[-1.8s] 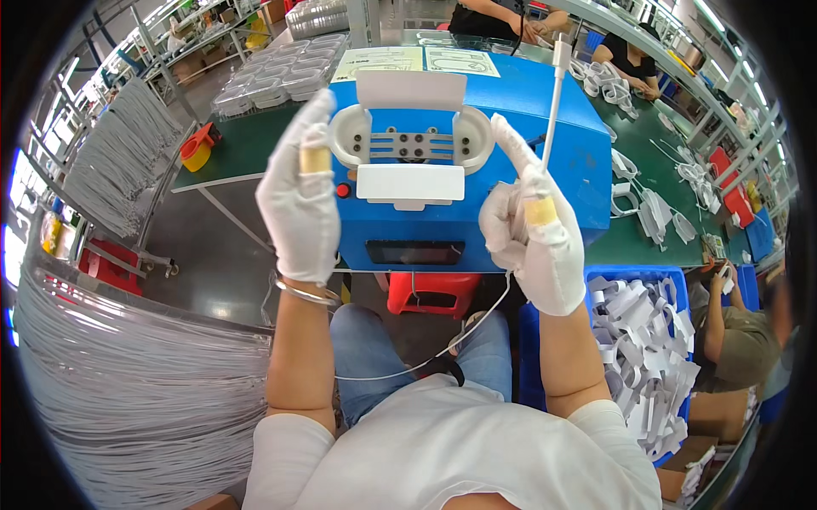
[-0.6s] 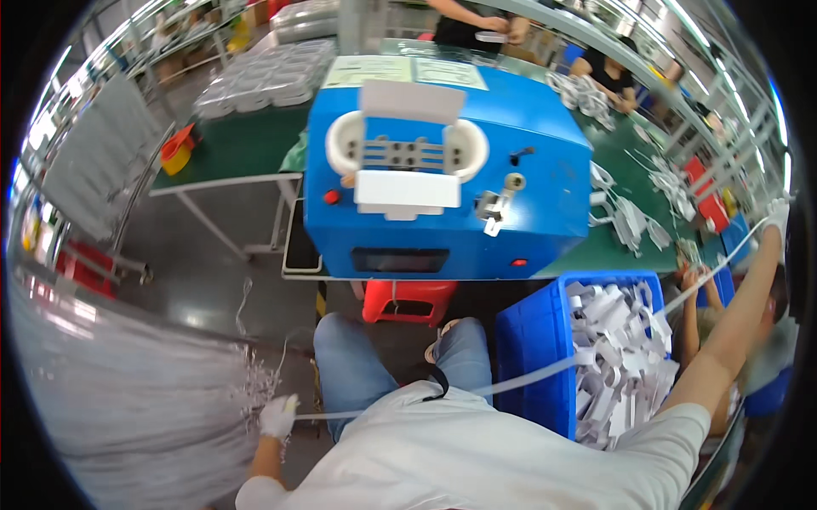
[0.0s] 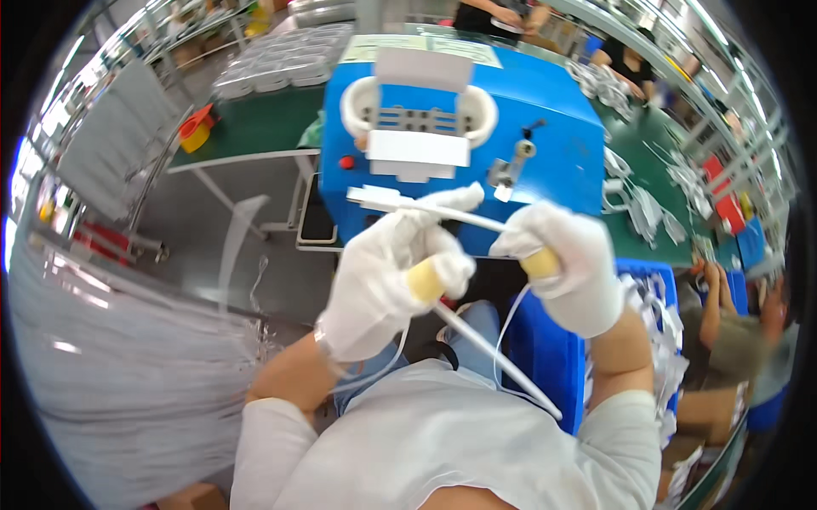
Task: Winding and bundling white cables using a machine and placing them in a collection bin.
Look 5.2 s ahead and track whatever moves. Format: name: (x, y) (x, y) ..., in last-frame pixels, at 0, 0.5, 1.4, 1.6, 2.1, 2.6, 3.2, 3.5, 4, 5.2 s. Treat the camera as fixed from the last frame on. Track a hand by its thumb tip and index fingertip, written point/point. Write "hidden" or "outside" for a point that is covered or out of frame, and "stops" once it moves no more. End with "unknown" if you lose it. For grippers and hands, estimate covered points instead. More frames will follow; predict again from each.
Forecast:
white cable: (543, 402) (455, 335) (462, 305) (491, 305) (513, 293) (491, 266) (538, 327) (559, 320) (557, 276) (545, 164)
left hand: (473, 245)/(469, 209) (323, 186)/(323, 184) (317, 130)/(321, 129) (346, 127)/(343, 131) (353, 138)/(345, 134) (258, 338)/(249, 326) (391, 378)/(418, 367) (459, 347)/(469, 343) (442, 360)/(448, 357) (455, 349)/(465, 340)
right hand: (518, 251)/(510, 250) (507, 248)/(508, 257) (585, 271)/(590, 280) (623, 235)/(621, 249) (658, 173)/(654, 180) (630, 143)/(630, 150) (654, 148)/(648, 154) (666, 151)/(660, 155) (661, 183)/(657, 192) (595, 200)/(591, 223)

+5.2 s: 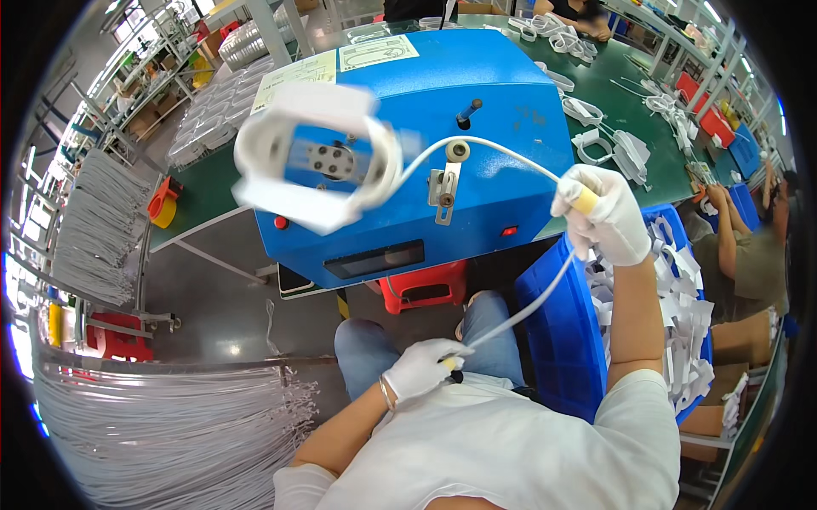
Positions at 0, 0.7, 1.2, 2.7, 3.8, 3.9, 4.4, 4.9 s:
white cable: (498, 148) (408, 141) (392, 131) (317, 142) (329, 146) (325, 145) (308, 156) (310, 148)
white paper cable sleeve: (319, 156) (319, 156) (319, 156) (330, 151) (337, 151) (333, 151) (315, 159) (325, 155)
left hand: (459, 362)/(467, 349) (251, 186)/(280, 158) (252, 124)/(267, 108) (300, 136)/(297, 105) (299, 133)/(294, 118) (293, 134)/(283, 110) (254, 198)/(245, 157) (331, 217)/(338, 171)
right hand: (560, 180)/(564, 206) (486, 60)/(484, 58) (343, 58)/(330, 35) (342, 112)/(323, 109) (312, 115)/(326, 106) (311, 115)/(327, 98) (349, 117)/(345, 115) (344, 115)/(347, 112)

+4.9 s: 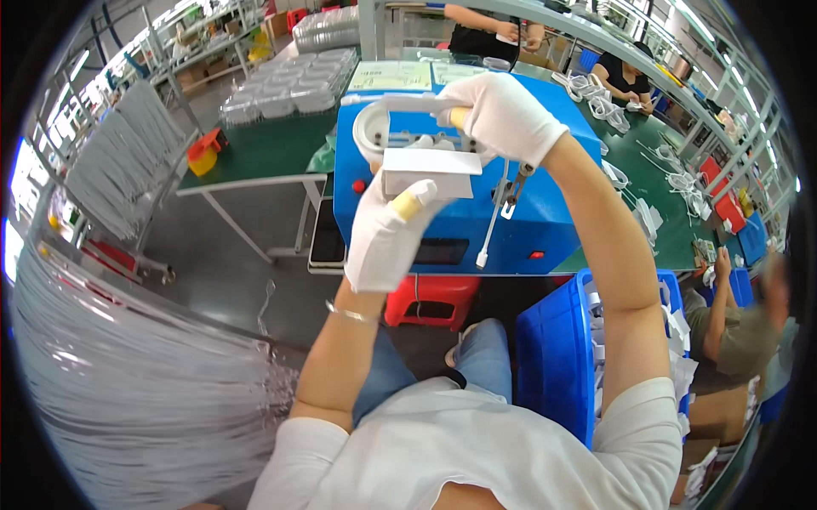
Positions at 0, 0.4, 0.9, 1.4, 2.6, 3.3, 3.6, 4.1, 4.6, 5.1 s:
white cable: (415, 130) (414, 134) (390, 231) (441, 381) (484, 357) hidden hidden hidden hidden hidden
white paper cable sleeve: (424, 140) (423, 145) (395, 251) (444, 397) (480, 372) hidden hidden hidden hidden hidden
white paper cable sleeve: hidden hidden hidden hidden hidden hidden (655, 290) (542, 289) (444, 148) (426, 141)
left hand: (429, 185)/(433, 155) (417, 167)/(428, 148) (264, 247)/(283, 123) (430, 375)/(428, 372) (474, 361)/(473, 322) (431, 342)/(427, 313) (435, 320)/(436, 301) (525, 352)/(504, 320) (396, 115)/(398, 102) (364, 111)/(370, 106)
right hand: (446, 116)/(446, 114) (448, 113)/(440, 108) (461, 206)/(455, 194) (452, 360)/(446, 358) (498, 357)/(494, 348) (622, 295)/(643, 294) (668, 296)/(665, 289) (576, 274)/(567, 264) (545, 148)/(538, 132) (492, 124)/(487, 117)

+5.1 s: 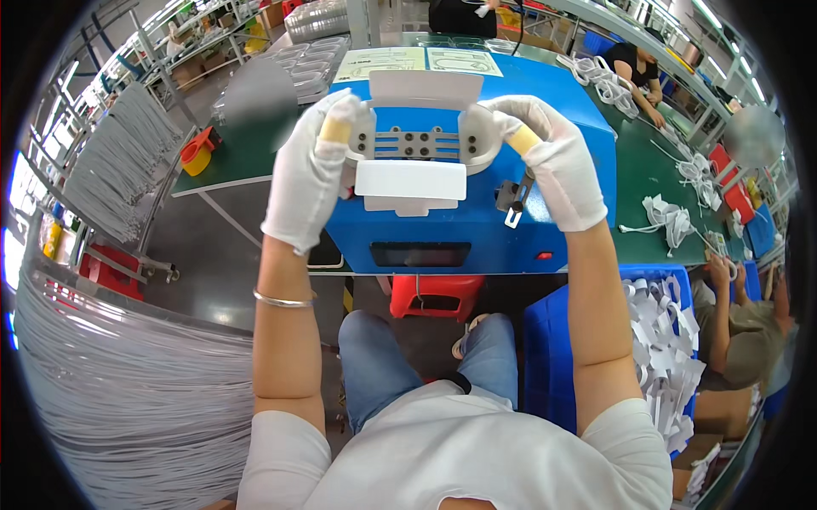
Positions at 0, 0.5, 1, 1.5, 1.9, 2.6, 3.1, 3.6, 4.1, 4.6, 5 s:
white cable: hidden hidden hidden (59, 305) (103, 272) (450, 338) (468, 365) (464, 295) (506, 326) (469, 331) (571, 353)
left hand: (342, 111)/(352, 102) (388, 183)/(398, 190) (140, 255)/(126, 254) (75, 319)/(71, 322) (237, 373)/(284, 384) (156, 359)/(173, 361) (360, 232)/(375, 244) (336, 153)/(339, 162) (349, 153)/(349, 159) (232, 242)/(240, 230) (424, 372)/(433, 362)
right hand: (494, 118)/(488, 109) (439, 89)/(439, 93) (528, 108)/(517, 81) (532, 161)/(518, 145) (438, 200)/(407, 190) (656, 269)/(617, 243) (530, 295)/(521, 292) (600, 234)/(598, 236) (642, 173)/(637, 175) (638, 161)/(633, 166) (654, 196)/(649, 201)

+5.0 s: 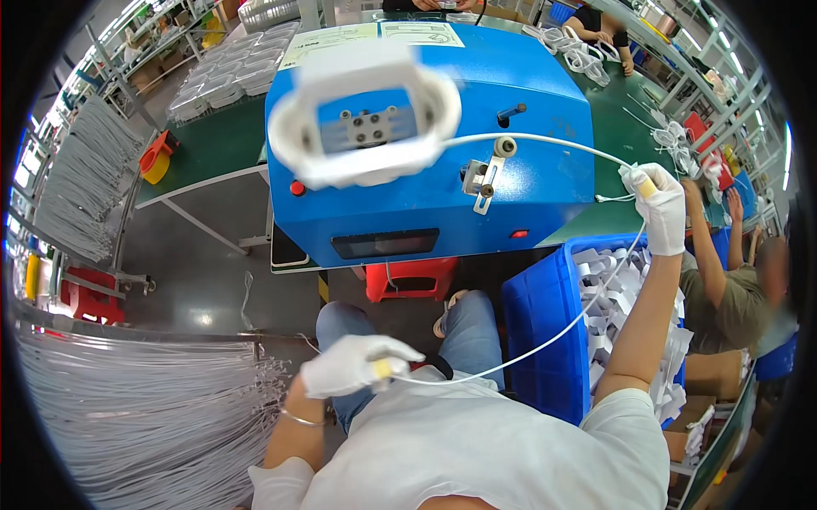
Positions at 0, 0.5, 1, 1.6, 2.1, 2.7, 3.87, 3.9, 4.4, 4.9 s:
white paper cable sleeve: (364, 115) (364, 115) (364, 115) (364, 115) (364, 115) (373, 123) (377, 122) (378, 122) (373, 125) (306, 168)
white cable: (555, 338) (542, 293) (540, 144) (439, 132) (447, 117) (388, 104) (390, 107) (391, 106) (376, 111) (297, 145)
left hand: (402, 368)/(412, 355) (408, 358)/(413, 346) (442, 340)/(453, 329) (318, 191)/(351, 166) (303, 55)/(322, 49) (337, 89)/(342, 74) (333, 90)/(332, 84) (331, 86)/(330, 81) (267, 149)/(275, 112) (309, 253)/(301, 155)
right hand: (635, 168)/(630, 173) (617, 170)/(613, 178) (605, 163)/(597, 176) (530, 70)/(530, 68) (425, 13)/outside (404, 75)/(401, 64) (371, 74)/(375, 62) (367, 75)/(378, 68) (392, 86)/(378, 75) (440, 85)/(412, 71)

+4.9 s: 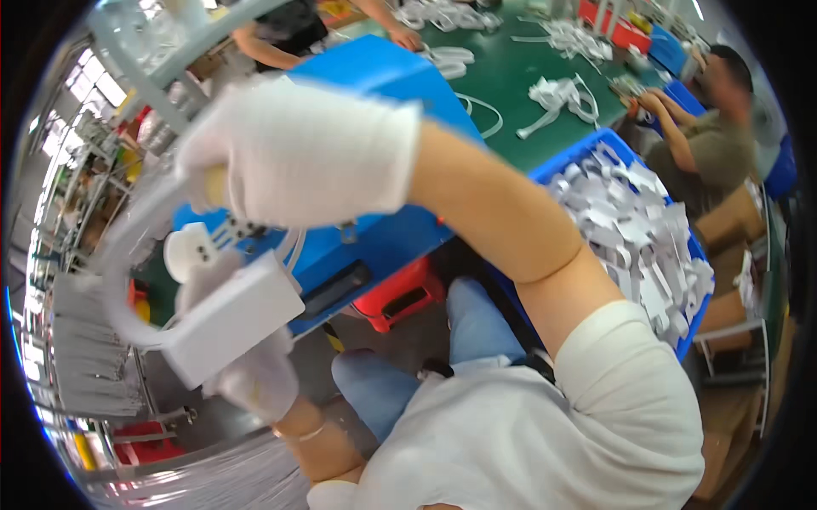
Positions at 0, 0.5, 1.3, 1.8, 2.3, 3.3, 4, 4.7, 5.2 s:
white paper cable sleeve: (211, 280) (533, 84) (510, 81) stops
white cable: (204, 261) (530, 89) (511, 86) stops
white paper cable sleeve: hidden hidden (502, 166) (362, 245) (235, 223) (220, 226) stops
white cable: (483, 115) (483, 115) (483, 115) (483, 115) (483, 115) (483, 115) (483, 115) (483, 115) (511, 102)
left hand: (221, 348)/(206, 271) (290, 351)/(271, 311) (482, 274)/(448, 216) (323, 281)/(289, 263) (159, 227)/(151, 210) (170, 246)/(168, 232) (227, 282)/(247, 268) (320, 375)/(326, 375) (384, 336)/(386, 332)
right hand: (240, 173)/(220, 175) (557, 109)/(558, 106) (528, 174)/(529, 176) (389, 313)/(377, 272) (376, 194)/(359, 194) (264, 161)/(268, 147) (235, 165)/(229, 149) (463, 116)/(471, 98) (512, 121)/(503, 122)

